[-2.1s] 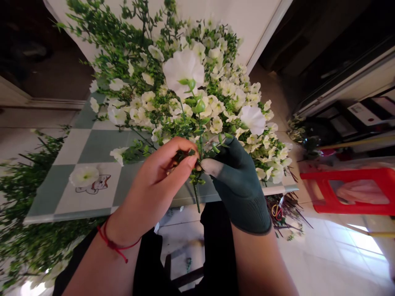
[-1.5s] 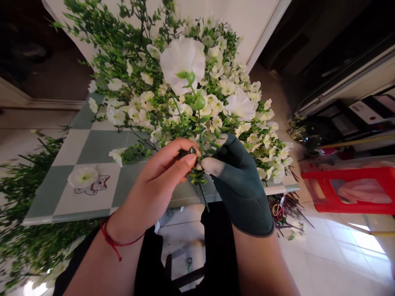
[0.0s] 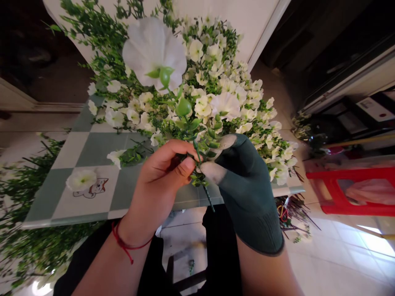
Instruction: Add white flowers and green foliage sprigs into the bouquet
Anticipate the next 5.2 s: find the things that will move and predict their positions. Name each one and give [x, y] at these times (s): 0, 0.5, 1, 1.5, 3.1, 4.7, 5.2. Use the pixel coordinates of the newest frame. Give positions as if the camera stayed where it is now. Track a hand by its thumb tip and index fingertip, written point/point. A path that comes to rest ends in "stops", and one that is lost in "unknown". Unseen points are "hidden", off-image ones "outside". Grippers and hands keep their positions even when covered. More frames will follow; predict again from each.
artificial bouquet stem with white flowers and leaves: [195, 136] [194, 134] [195, 133] [199, 132] [221, 150] [216, 138] [220, 137]
left hand: [196, 160]/[197, 159] [196, 158]/[197, 155] [194, 160]/[191, 150] [199, 159]/[191, 147] [196, 168]/[178, 158] [197, 149]/[198, 141] [192, 145]/[185, 140]

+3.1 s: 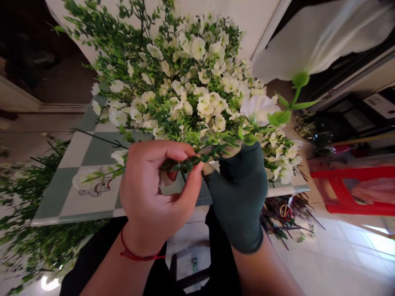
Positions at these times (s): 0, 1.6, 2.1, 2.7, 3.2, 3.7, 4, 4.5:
artificial bouquet stem with white flowers and leaves: [225, 148] [220, 136] [224, 135] [222, 137] [212, 133] [228, 136] [226, 137] [224, 136]
small green sprig with a white flower: [125, 156] [125, 156] [125, 156] [125, 156] [125, 156] [125, 156] [131, 155] [144, 152]
left hand: [200, 167]/[183, 156] [201, 148]/[202, 139] [196, 143]/[188, 139] [206, 149]/[191, 147] [201, 154]/[201, 146] [158, 157]/[177, 156] [144, 148]/[146, 138] [148, 150]/[145, 130]

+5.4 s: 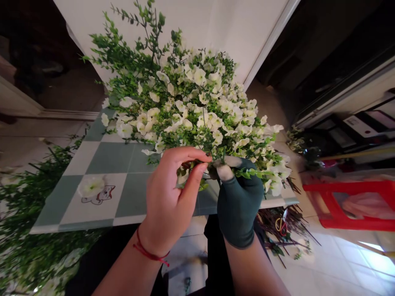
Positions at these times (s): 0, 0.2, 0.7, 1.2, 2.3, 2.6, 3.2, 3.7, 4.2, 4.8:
small green sprig with a white flower: [186, 169] [187, 169] [184, 169] [184, 170] [202, 185] [204, 187] [191, 174] [186, 173] stops
left hand: [202, 164]/[206, 158] [201, 164]/[206, 159] [199, 161]/[203, 163] [195, 161]/[201, 168] [198, 171]/[187, 181] [201, 173]/[193, 182] [208, 169]/[201, 174] [206, 167]/[199, 171] [204, 167]/[199, 171] [205, 168]/[195, 170]
right hand: [219, 166]/[222, 164] [215, 166]/[218, 165] [212, 169]/[211, 165] [210, 169]/[210, 167] [210, 170]/[210, 168] [211, 172]/[212, 169] [217, 168]/[214, 169] [216, 170]/[214, 167] [212, 172]/[210, 171] [212, 173]/[212, 170]

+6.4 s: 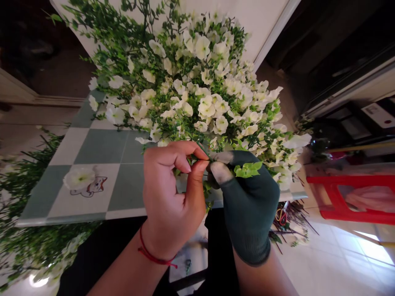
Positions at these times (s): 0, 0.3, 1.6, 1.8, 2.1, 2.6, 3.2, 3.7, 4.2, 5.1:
artificial bouquet stem with white flowers and leaves: [231, 155] [231, 157] [222, 157] [221, 157] [221, 160] [225, 164] [222, 165] [224, 163] [231, 155] [231, 157]
small green sprig with a white flower: [185, 167] [186, 167] [124, 128] [127, 153] [175, 172] [176, 201] [178, 197] [168, 181] [177, 175] [190, 167]
left hand: [203, 161]/[190, 173] [203, 160]/[191, 172] [131, 136]/[130, 121] [150, 140]/[150, 126] [182, 152]/[193, 152] [198, 166]/[193, 161] [191, 165]/[183, 169] [178, 150]/[167, 151] unknown
right hand: [214, 164]/[213, 160] [212, 165]/[214, 165] [219, 158]/[218, 158] [212, 162]/[211, 161] [202, 172]/[203, 171] [203, 175]/[205, 176] [203, 179]/[206, 182] [202, 175]/[202, 179] [212, 166]/[209, 159] [210, 167]/[207, 161]

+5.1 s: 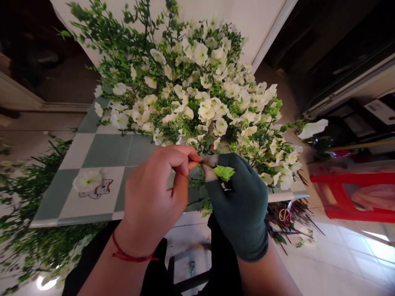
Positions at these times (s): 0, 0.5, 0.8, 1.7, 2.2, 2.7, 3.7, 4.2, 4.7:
artificial bouquet stem with white flowers and leaves: [230, 158] [230, 158] [230, 158] [231, 157] [233, 159] [232, 159] [231, 157] [227, 153] [225, 149]
small green sprig with a white flower: [191, 169] [185, 163] [189, 163] [196, 170] [200, 172] [201, 173] [202, 170] hidden hidden
left hand: [180, 164]/[187, 177] [189, 161]/[183, 175] [191, 162]/[182, 181] [193, 165]/[196, 175] [191, 167]/[197, 179] [190, 167]/[199, 174] [182, 165]/[196, 173] [182, 161]/[188, 173] [188, 153]/[190, 168]
right hand: [210, 168]/[207, 162] [212, 172]/[207, 165] [216, 172]/[209, 165] [214, 170]/[209, 162] [216, 172]/[211, 165] [217, 172]/[210, 166] [213, 168]/[207, 163] [210, 162]/[207, 160] [211, 153]/[206, 151]

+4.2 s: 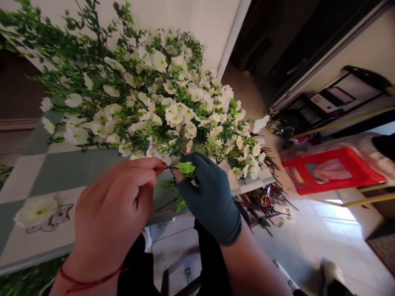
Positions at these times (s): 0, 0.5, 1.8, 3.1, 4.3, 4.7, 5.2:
artificial bouquet stem with white flowers and leaves: [191, 158] [192, 154] [178, 131] [177, 134] stops
left hand: [146, 173]/[152, 185] [152, 164]/[154, 179] [146, 134]/[149, 136] [154, 135]/[159, 134] [158, 137]/[162, 134] stops
right hand: [176, 169]/[173, 167] [177, 159]/[174, 158] [168, 133]/[167, 134] [166, 136]/[167, 133] [170, 137]/[169, 132] stops

